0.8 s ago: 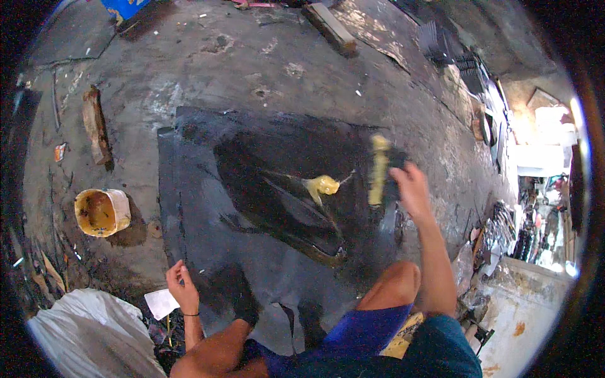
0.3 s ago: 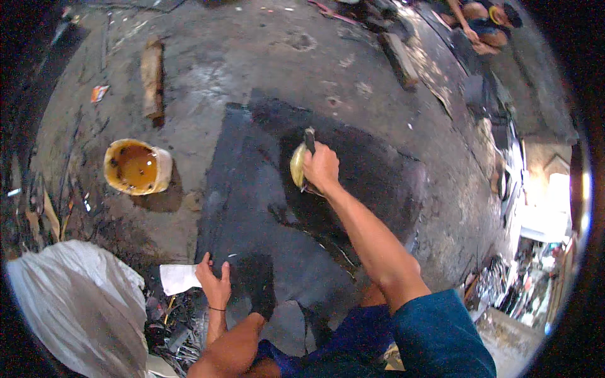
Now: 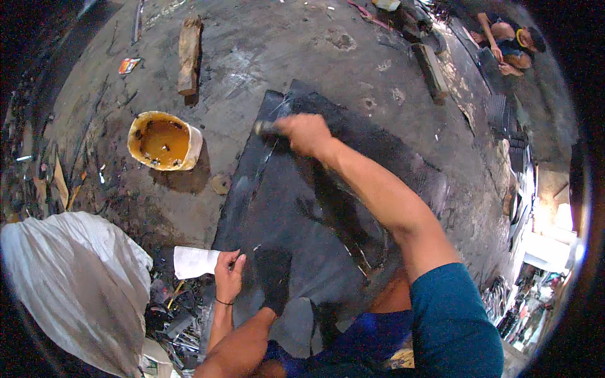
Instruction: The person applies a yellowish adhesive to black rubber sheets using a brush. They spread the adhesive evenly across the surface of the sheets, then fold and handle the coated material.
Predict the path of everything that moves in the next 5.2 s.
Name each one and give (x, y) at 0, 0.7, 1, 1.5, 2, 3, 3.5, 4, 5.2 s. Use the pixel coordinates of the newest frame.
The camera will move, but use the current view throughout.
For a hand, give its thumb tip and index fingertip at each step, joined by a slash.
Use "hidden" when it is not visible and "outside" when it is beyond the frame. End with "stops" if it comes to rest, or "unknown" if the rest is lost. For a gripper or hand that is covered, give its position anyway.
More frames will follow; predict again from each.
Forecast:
dark flat glue spreader: (268, 129) (384, 238) (396, 269) (377, 252) (247, 194) (368, 327) (377, 337) (331, 267) (339, 337)
white paper strip: (196, 262) (196, 262) (196, 262) (196, 262) (196, 262) (214, 262) (151, 220) (207, 256) (207, 256)
left hand: (243, 258)/(239, 254) (227, 251)/(220, 246) (223, 245)/(214, 237) (231, 248)/(222, 239) (238, 272)/(234, 261) (192, 253)/(192, 239) (142, 227)/(134, 211) (210, 305)/(201, 295) (186, 304)/(182, 299)
right hand: (289, 137)/(278, 128) (392, 244)/(381, 238) (387, 283)/(388, 271) (379, 249)/(385, 245) (271, 205)/(262, 197) (375, 332)/(374, 323) (373, 344)/(378, 340) (328, 265)/(336, 258) (340, 345)/(334, 339)

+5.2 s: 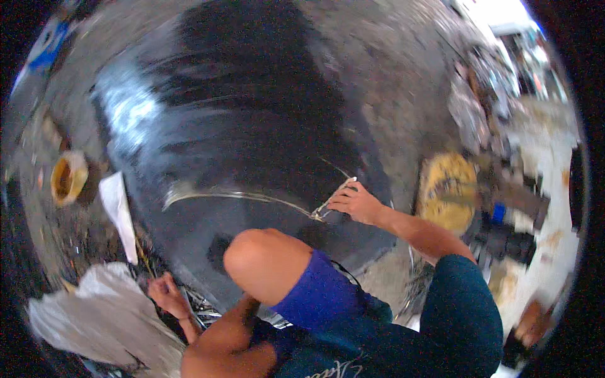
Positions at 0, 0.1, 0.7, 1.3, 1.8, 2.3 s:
dark flat glue spreader: (333, 199) (338, 210) (409, 255) (381, 248) (369, 192) (329, 88)
left hand: (165, 279)/(161, 277) (184, 276)/(177, 271) (197, 250)/(176, 225) (196, 246)/(168, 220) (201, 259)/(167, 238) (212, 268)/(179, 245)
right hand: (346, 208)/(330, 205) (353, 225)/(338, 219) (404, 260)/(410, 255) (380, 241)/(382, 242) (372, 191)/(377, 189) (330, 82)/(336, 82)

